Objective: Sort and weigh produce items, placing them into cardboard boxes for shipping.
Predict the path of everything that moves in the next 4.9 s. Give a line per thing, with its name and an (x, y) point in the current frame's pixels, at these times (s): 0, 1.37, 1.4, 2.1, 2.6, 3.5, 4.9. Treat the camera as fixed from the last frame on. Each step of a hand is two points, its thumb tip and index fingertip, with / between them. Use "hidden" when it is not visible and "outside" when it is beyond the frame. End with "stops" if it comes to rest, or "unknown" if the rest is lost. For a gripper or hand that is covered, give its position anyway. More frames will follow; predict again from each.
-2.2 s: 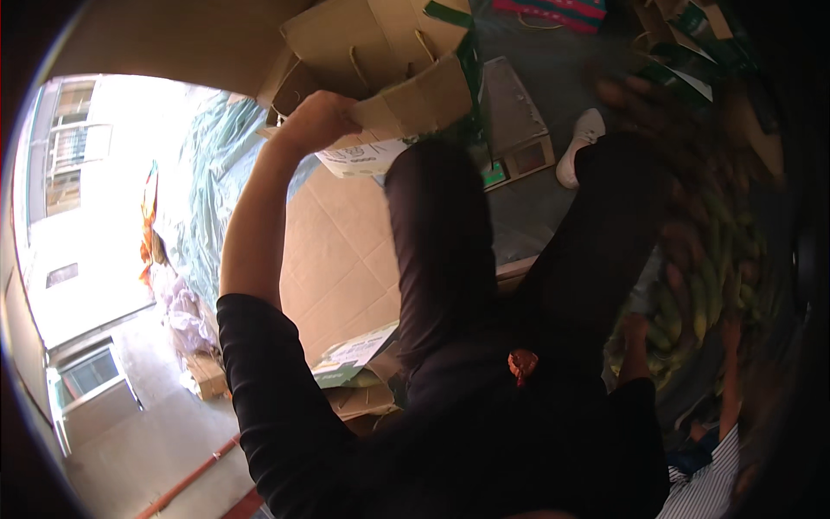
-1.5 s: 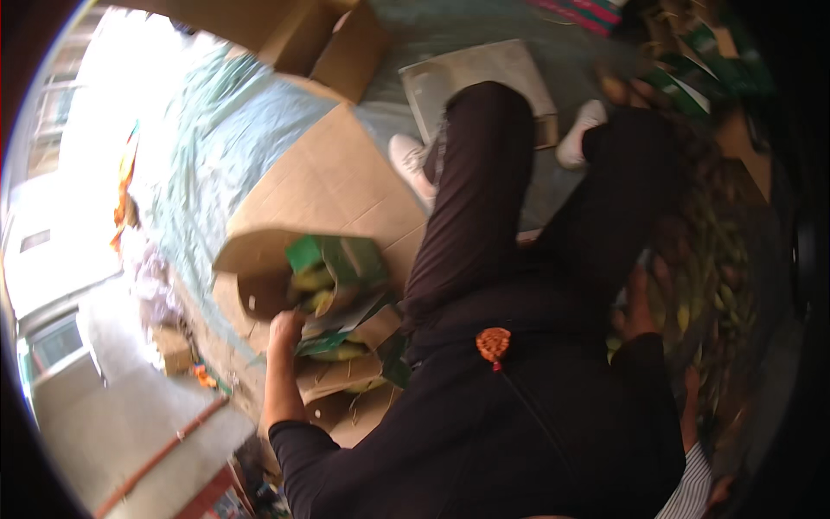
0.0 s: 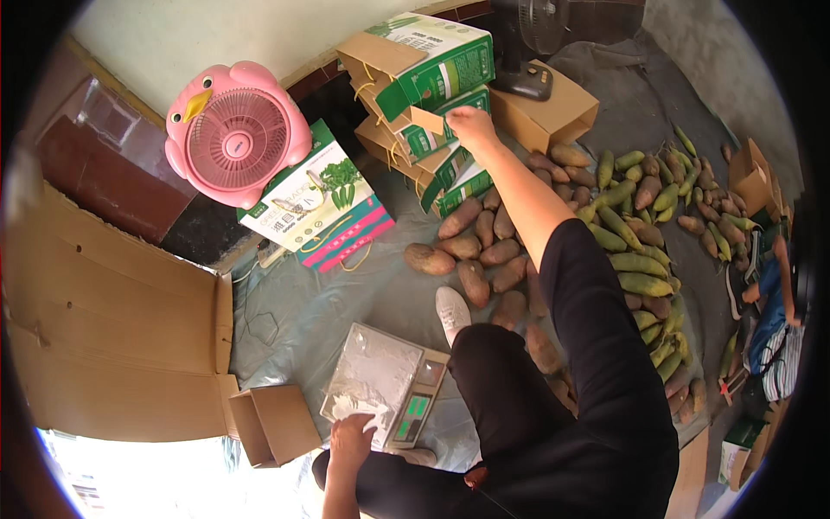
green and white carton with yellow handles: (441, 123) (460, 186) (458, 189) (270, 358) (306, 377) (345, 402) (354, 393)
green radish: (596, 382) (596, 382) (596, 382) (596, 382) (596, 382) (595, 375) (588, 363)
left hand: (374, 430)/(371, 418) (368, 416)/(365, 400) (370, 412)/(367, 396) (230, 411)/(234, 395) (308, 421)/(300, 412) (347, 433)/(343, 425) (357, 432)/(353, 426)
right hand: (446, 117)/(446, 119) (572, 238)/(566, 232) (573, 245)/(567, 238) (418, 368)/(405, 348) (588, 328)/(585, 329) (569, 383)/(570, 384) (590, 381)/(603, 358)

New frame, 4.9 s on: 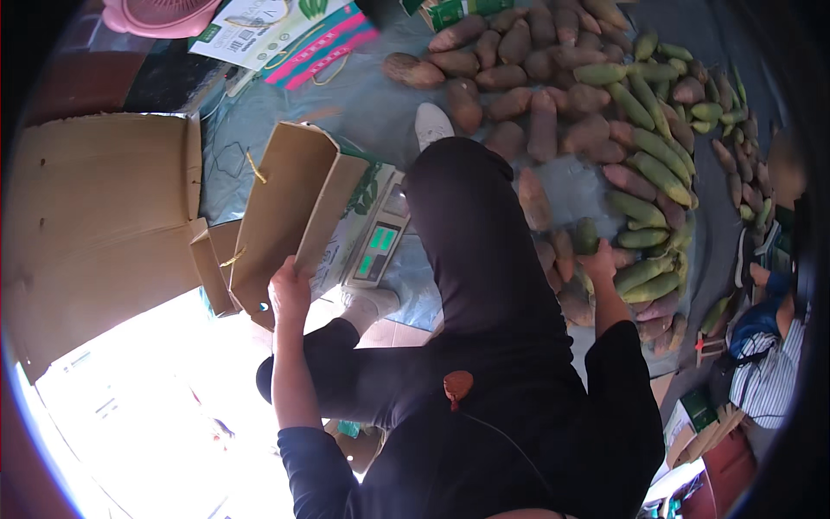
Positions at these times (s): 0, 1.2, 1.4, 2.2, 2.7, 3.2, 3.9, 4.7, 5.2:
green and white carton with yellow handles: (305, 221) (295, 214) (295, 220) (295, 219) (289, 216) (298, 215) (301, 218) (291, 222) (286, 229)
green radish: (635, 208) (635, 208) (635, 208) (635, 208) (647, 212) (629, 208) (610, 199) (225, 250) hidden
left hand: (306, 269)/(302, 261) (309, 265)/(302, 257) (307, 260)/(299, 251) (300, 263)/(291, 250) (298, 268)/(291, 252) (297, 270)/(291, 257) (306, 274)/(301, 266) (306, 267)/(302, 261) (295, 266)/(284, 251)
right hand: (582, 259)/(601, 239) (299, 234)/(288, 221) (261, 217)/(254, 206) (696, 206)/(712, 202) (620, 210)/(623, 197) (643, 219)/(644, 206) (626, 217)/(626, 192) (245, 216)/(240, 209) (237, 236)/(226, 222)

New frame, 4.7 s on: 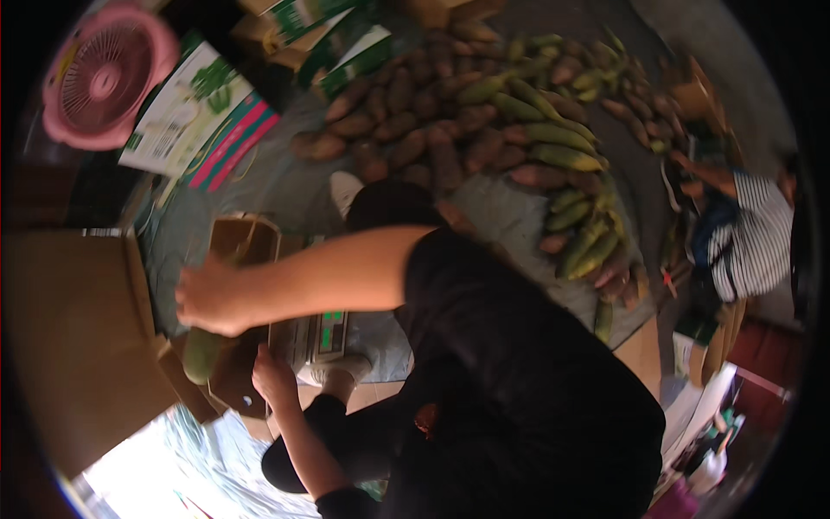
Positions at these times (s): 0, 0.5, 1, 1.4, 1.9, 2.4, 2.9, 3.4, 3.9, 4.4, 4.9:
long green radish: (582, 242) (582, 242) (582, 242) (582, 242) (580, 242) (488, 173) (210, 290) hidden hidden hidden hidden
left hand: (275, 355)/(270, 351) (265, 357)/(251, 347) (262, 356)/(251, 347) (262, 354)/(250, 346) (263, 352)/(251, 343) (269, 354)/(265, 349) (271, 357)/(264, 352) (268, 350)/(260, 343) stops
right hand: (208, 318)/(202, 313) (207, 337)/(193, 328) (558, 214)/(558, 213) (559, 265)/(567, 275) (553, 251)/(555, 255) (489, 223)/(492, 205) (239, 236)/(236, 232) (216, 234)/(208, 224) (558, 222)/(559, 218) (586, 265)/(582, 256) (583, 263)/(576, 257)

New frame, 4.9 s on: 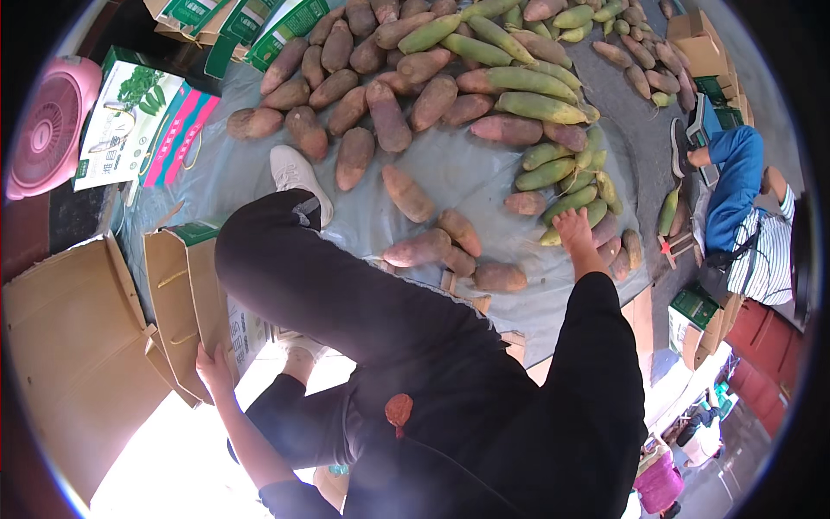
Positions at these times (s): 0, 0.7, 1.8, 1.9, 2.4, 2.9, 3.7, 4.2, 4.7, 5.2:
green radish with thin root: (577, 221) (441, 94) (203, 296) hidden hidden hidden hidden hidden hidden hidden
brown sweet potato: (460, 232) (460, 232) (460, 232) (460, 232) (456, 230) (456, 221) (154, 201) (179, 370) hidden hidden
left hand: (217, 348)/(210, 338) (233, 345)/(228, 342) (226, 348)/(218, 345) (222, 347)/(214, 343) (217, 352)/(207, 346) (218, 350)/(211, 344) (232, 371)/(217, 357) (239, 373)/(218, 362) (243, 371)/(205, 361) (239, 378)/(202, 367)
right hand: (566, 232)/(559, 223) (451, 108)/(458, 67) (182, 182)/(164, 152) (307, 128)/(302, 103) (462, 245)/(473, 220) (460, 238)/(468, 210) (204, 175)/(143, 160) (181, 356)/(174, 355) (265, 164)/(247, 136) (522, 216)/(528, 211)

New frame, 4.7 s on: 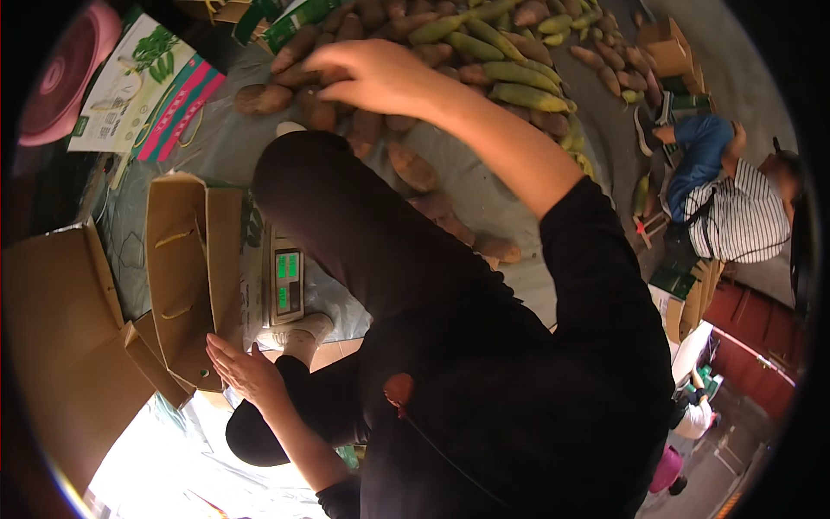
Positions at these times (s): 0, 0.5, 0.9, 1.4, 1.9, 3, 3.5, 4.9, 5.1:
green and white carton with yellow handles: (205, 276) (194, 290) (191, 287) (188, 290) (191, 287) (195, 285) (197, 280) (200, 284) (193, 289)
small brown sweet potato: (512, 179) (512, 180) (505, 183) (484, 186) (481, 173) (465, 176) (229, 99) hidden hidden
left hand: (249, 347)/(207, 333) (243, 357)/(202, 343) (238, 359)/(199, 344) (235, 360)/(198, 348) (237, 360)/(200, 348) (242, 361)/(204, 347) (252, 353)/(211, 344) (243, 354)/(205, 344) (243, 358)/(204, 348)
right hand: (326, 95)/(311, 69) (515, 187)/(518, 184) (518, 189)/(525, 180) (490, 203)/(506, 189) (490, 185)/(508, 171) (467, 189)/(476, 167) (245, 133)/(207, 67) (452, 218)/(453, 209) (445, 221)/(447, 212)

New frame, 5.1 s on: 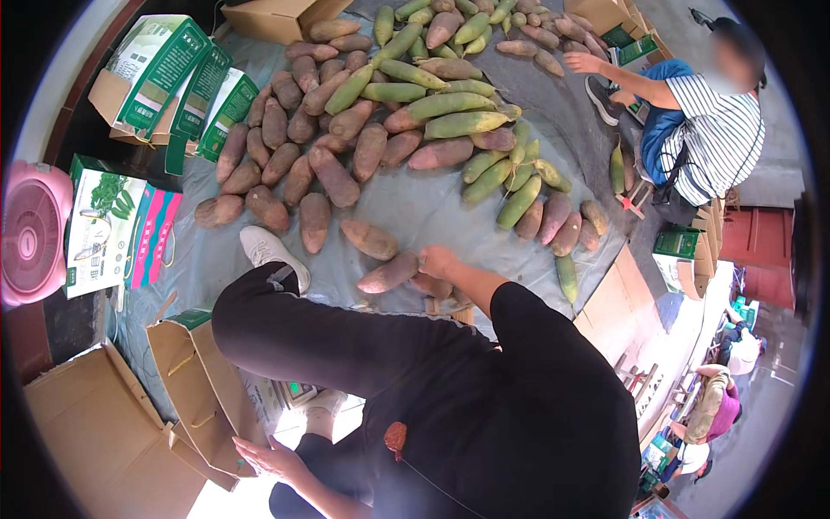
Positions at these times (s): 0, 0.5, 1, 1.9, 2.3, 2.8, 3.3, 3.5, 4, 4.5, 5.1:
small reddish sweet potato: (432, 284) (434, 280) (425, 280) (400, 208) (140, 366) hidden hidden hidden hidden hidden hidden
tapered brown sweet potato: (476, 285) (476, 285) (476, 285) (476, 285) (476, 285) (476, 285) (476, 285) (459, 282) (457, 281) (414, 252) hidden
left hand: (267, 440)/(232, 440) (264, 436)/(230, 434) (265, 437)/(232, 438) (273, 434)/(234, 432) (275, 434)/(237, 436) (269, 437)/(232, 438) (266, 440)/(231, 439) (267, 442)/(230, 441) (256, 455)/(228, 452) (253, 447)/(231, 443) (254, 447)/(232, 443)
right hand: (422, 271)/(424, 261) (432, 283)/(436, 265) (431, 291)/(430, 271) (416, 220)/(413, 198) (181, 324)/(136, 307) (201, 279)/(182, 257) (467, 271)/(460, 252) (474, 286)/(462, 263) (474, 284)/(465, 261) (424, 262)/(415, 238) (378, 247)/(366, 219)

